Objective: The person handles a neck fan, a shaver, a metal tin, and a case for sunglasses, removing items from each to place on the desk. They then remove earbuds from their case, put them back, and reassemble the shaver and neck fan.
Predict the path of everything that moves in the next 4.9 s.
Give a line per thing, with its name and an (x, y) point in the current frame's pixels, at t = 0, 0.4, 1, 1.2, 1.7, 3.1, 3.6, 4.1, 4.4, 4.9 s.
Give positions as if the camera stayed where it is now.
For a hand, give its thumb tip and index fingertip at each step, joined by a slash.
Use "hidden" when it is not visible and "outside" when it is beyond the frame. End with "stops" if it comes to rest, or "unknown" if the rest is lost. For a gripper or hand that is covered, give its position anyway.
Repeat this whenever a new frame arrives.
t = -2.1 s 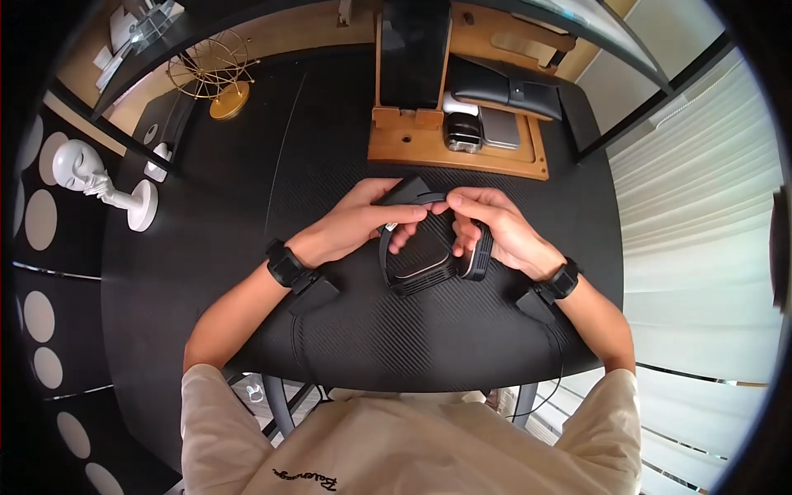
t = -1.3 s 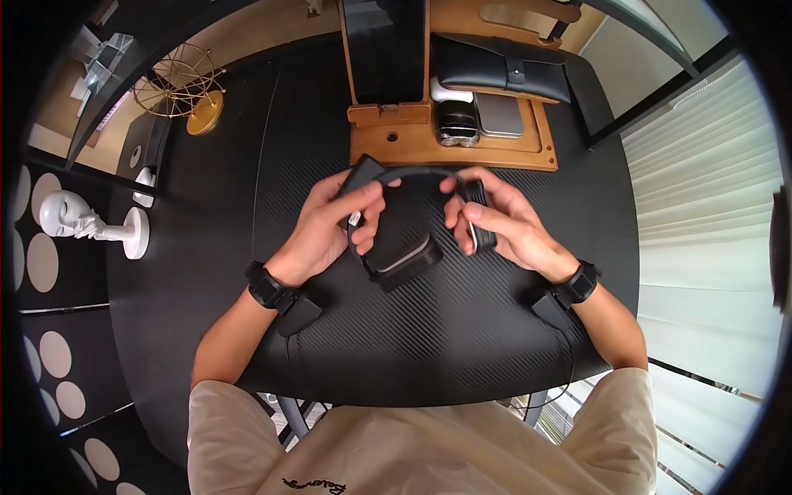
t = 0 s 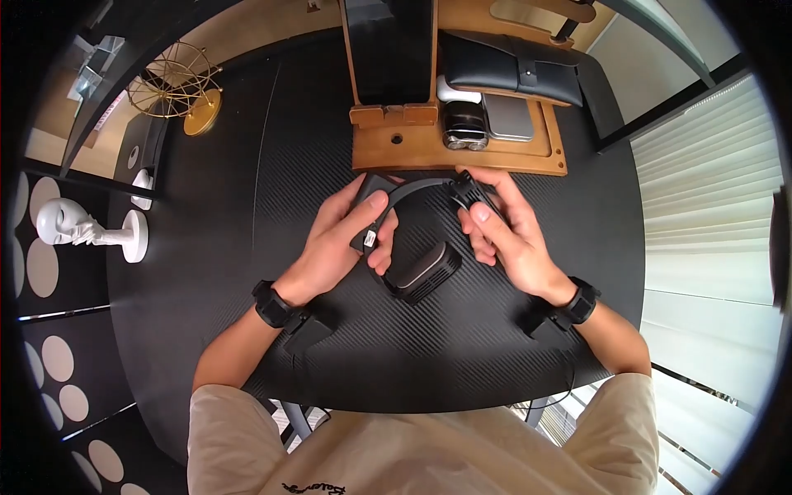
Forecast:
black neck fan: (418, 225) (415, 215) (418, 220) (420, 215) (419, 212) (418, 217) (407, 205) (405, 213) stops
left hand: (378, 192)/(404, 189) (362, 173)/(385, 190) (365, 178)/(398, 182) (367, 175)/(400, 179) (364, 173)/(399, 178) (360, 169)/(396, 180) (344, 160)/(381, 170) (348, 164)/(378, 181) (348, 165)/(378, 181) (340, 162)/(374, 176)
right hand: (474, 208)/(460, 174) (490, 191)/(475, 159) (448, 259)/(438, 213) (452, 245)/(439, 214) (495, 191)/(480, 153) (460, 253)/(445, 179) (455, 271)/(443, 230) (453, 257)/(445, 247) (455, 261)/(441, 255) (454, 282)/(438, 253)

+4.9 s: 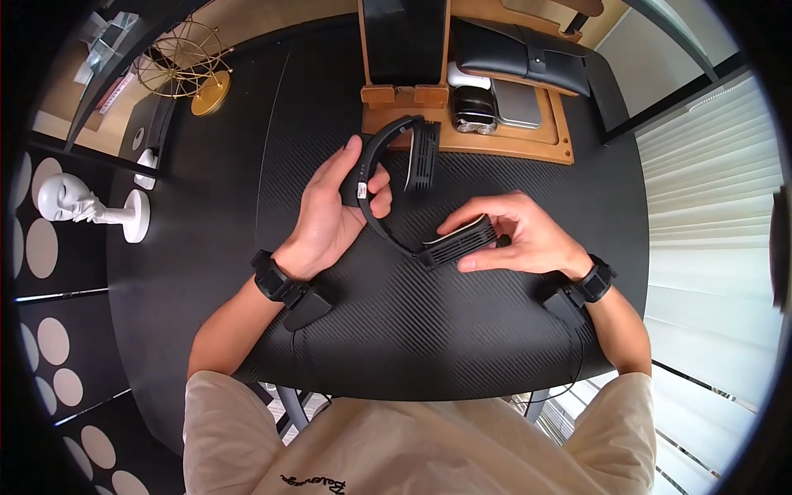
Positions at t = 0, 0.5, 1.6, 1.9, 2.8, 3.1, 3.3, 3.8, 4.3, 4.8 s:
black neck fan: (412, 192) (418, 195) (420, 200) (425, 214) (434, 246) (434, 225) (426, 224) (337, 231) (304, 213) (304, 213)
left hand: (350, 138)/(383, 154) (363, 143)/(384, 163) (367, 147)/(398, 162) (379, 154)/(410, 168) (414, 183)/(435, 195) (394, 164)/(420, 176) (389, 157)/(412, 172) (351, 193)/(350, 171) (368, 198)/(383, 175) (465, 296)/(474, 286)
right hand: (462, 263)/(446, 233) (453, 269)/(442, 232) (457, 277)/(443, 238) (460, 284)/(444, 247) (463, 222)/(450, 199) (477, 211)/(476, 216) (475, 204)/(461, 195) (491, 182)/(472, 175) (487, 186)/(470, 186) (502, 142)/(508, 115)

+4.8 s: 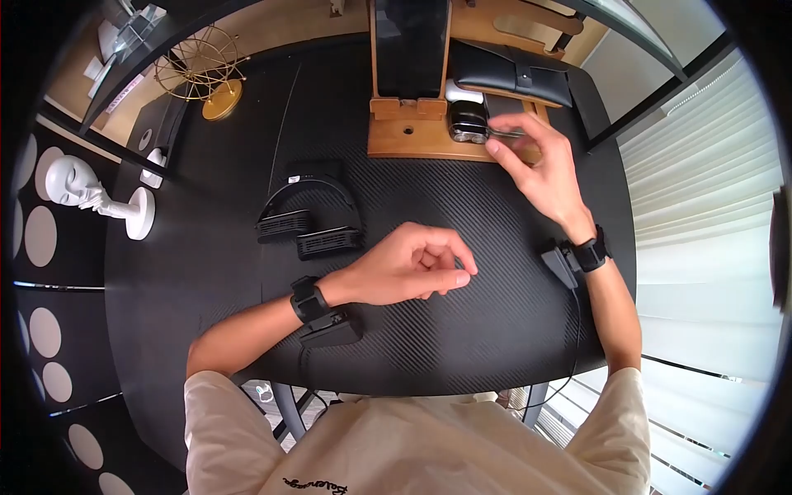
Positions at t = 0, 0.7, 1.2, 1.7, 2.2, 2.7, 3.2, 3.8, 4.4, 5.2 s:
black and chrome shaver body: (468, 118) (466, 118) (479, 193) (461, 249) (456, 253) (438, 233) (444, 235) (456, 222) (455, 223) (472, 181)
twin rotary shaver head: (468, 136) (466, 135) (460, 198) (448, 229) (452, 220) (444, 201) (437, 186) stops
left hand: (464, 282)/(471, 274) (453, 249)/(466, 249) (441, 224)/(447, 195) (455, 252)/(451, 223) (451, 260)/(449, 229) (432, 220)/(439, 207) (450, 244)/(445, 214) (448, 237)/(453, 205) (448, 237)/(453, 207) (453, 262)/(466, 259)
right hand: (493, 146)/(498, 124) (473, 141)/(475, 105) (484, 176)/(471, 172) (466, 221)/(462, 232) (469, 203)/(463, 230) (468, 199)/(446, 183) (468, 210)/(447, 191) (462, 221)/(446, 213) (458, 229)/(442, 204) (481, 177)/(481, 160)

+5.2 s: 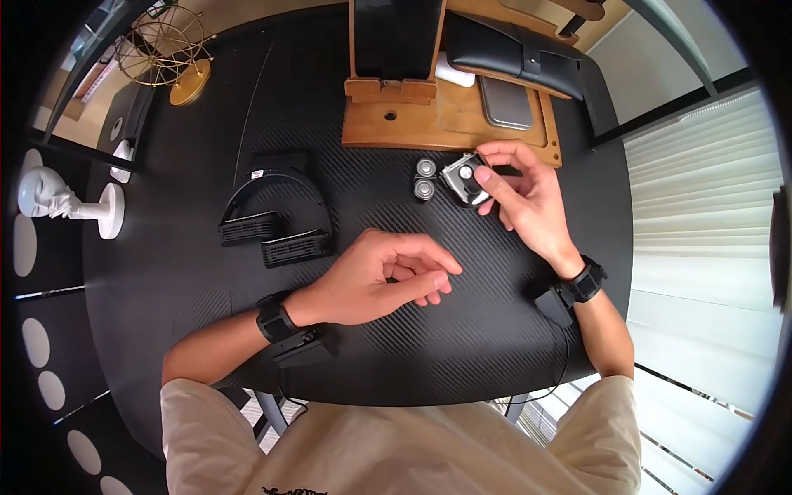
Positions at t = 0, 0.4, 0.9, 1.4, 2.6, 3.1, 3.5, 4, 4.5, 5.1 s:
black and chrome shaver body: (468, 178) (404, 171) (389, 169) stops
twin rotary shaver head: (424, 179) (366, 186) (350, 188) stops
silver tin lid: (506, 103) (506, 103) (506, 103) (503, 101) (440, 230) (443, 240) (460, 253) (472, 244) (466, 193) (453, 226)
silver tin base: hidden hidden hidden hidden (428, 229) (433, 237) (445, 250) (430, 242) (430, 251) (426, 233)
left hand: (441, 279)/(457, 274) (444, 285)/(455, 278) (444, 285)/(457, 279) (441, 281)/(455, 279) (430, 237)/(443, 205) (431, 243)/(438, 207) (447, 265)/(441, 218) (431, 252)/(430, 213) (429, 272)/(435, 213) (437, 260)/(425, 185)
right hand: (479, 176)/(480, 153) (471, 206)/(449, 180) (505, 131)/(501, 98) (494, 133)/(496, 112) (448, 288)/(479, 155) (423, 280)/(453, 161) (436, 284)/(450, 185) (440, 290)/(462, 173) (457, 238)/(483, 140) (484, 205)/(474, 196)

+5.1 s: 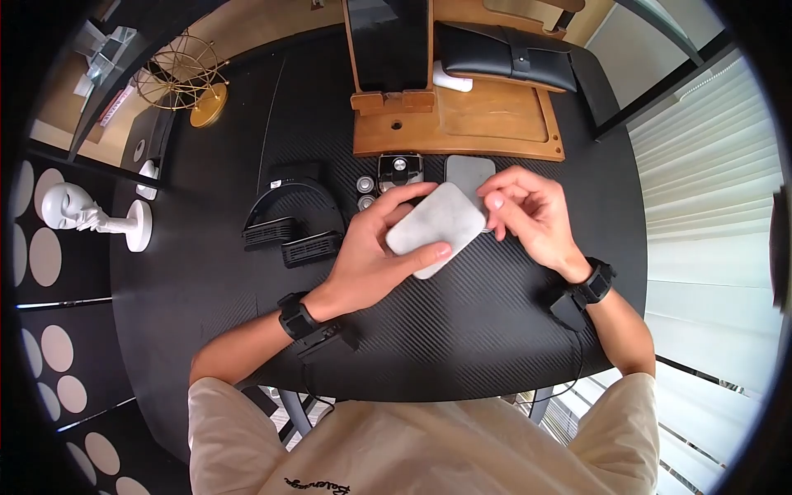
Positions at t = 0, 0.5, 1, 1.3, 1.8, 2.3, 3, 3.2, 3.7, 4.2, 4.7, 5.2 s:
silver tin base: (436, 229) (449, 221) (456, 234) (460, 245) (462, 228) (450, 242) (500, 182) (525, 189) (527, 204) stops
teardrop-shaped metal ring tool: hidden hidden hidden hidden hidden hidden (429, 243) (429, 240) (439, 246) (443, 294) (411, 293) (411, 293)
left hand: (447, 254)/(433, 186) (435, 247)/(431, 201) (441, 257)/(437, 216) (445, 263)/(430, 237) (439, 271)/(452, 222) (439, 283)/(446, 233) (437, 266)/(419, 259) (435, 264)/(416, 257) (429, 241)/(427, 248) (439, 249)/(410, 263) (426, 237)/(397, 263) (440, 252)/(406, 269)
right hand: (488, 200)/(480, 193) (455, 292)/(458, 171) (465, 293)/(451, 201) (465, 300)/(434, 223) (457, 287)/(451, 193) (455, 303)/(449, 199) (484, 244)/(497, 147) (530, 239)/(529, 156) (506, 256)/(511, 194) (457, 314)/(485, 326) (466, 260)/(509, 273) (465, 143)/(454, 96)

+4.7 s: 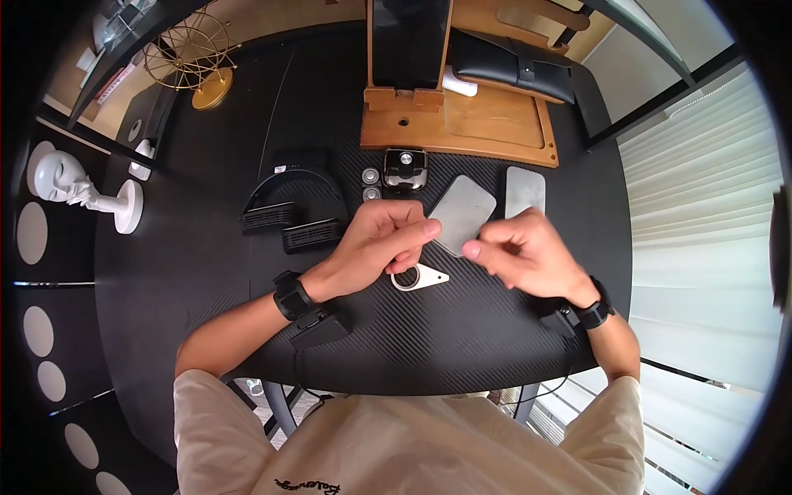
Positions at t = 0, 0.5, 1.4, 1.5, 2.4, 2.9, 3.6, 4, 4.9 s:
white earbud case: (459, 84) (459, 84) (461, 106) (487, 122) (488, 295) (476, 299) (456, 299) (449, 289) (449, 289)
left hand: (433, 226)/(402, 251) (445, 241)/(411, 256) (448, 257)/(429, 271) (449, 255)/(432, 267) (444, 316)/(445, 299) (423, 272)/(430, 272) (453, 289)/(455, 259) (438, 279)/(443, 244) (435, 284)/(445, 248)
right hand: (468, 250)/(508, 265) (470, 142)/(463, 98) (477, 136)/(470, 108) (486, 148)/(491, 128) (478, 260)/(466, 284) (463, 287)/(456, 283) (441, 310)/(441, 304) (448, 295)/(438, 288) (471, 262)/(442, 285)

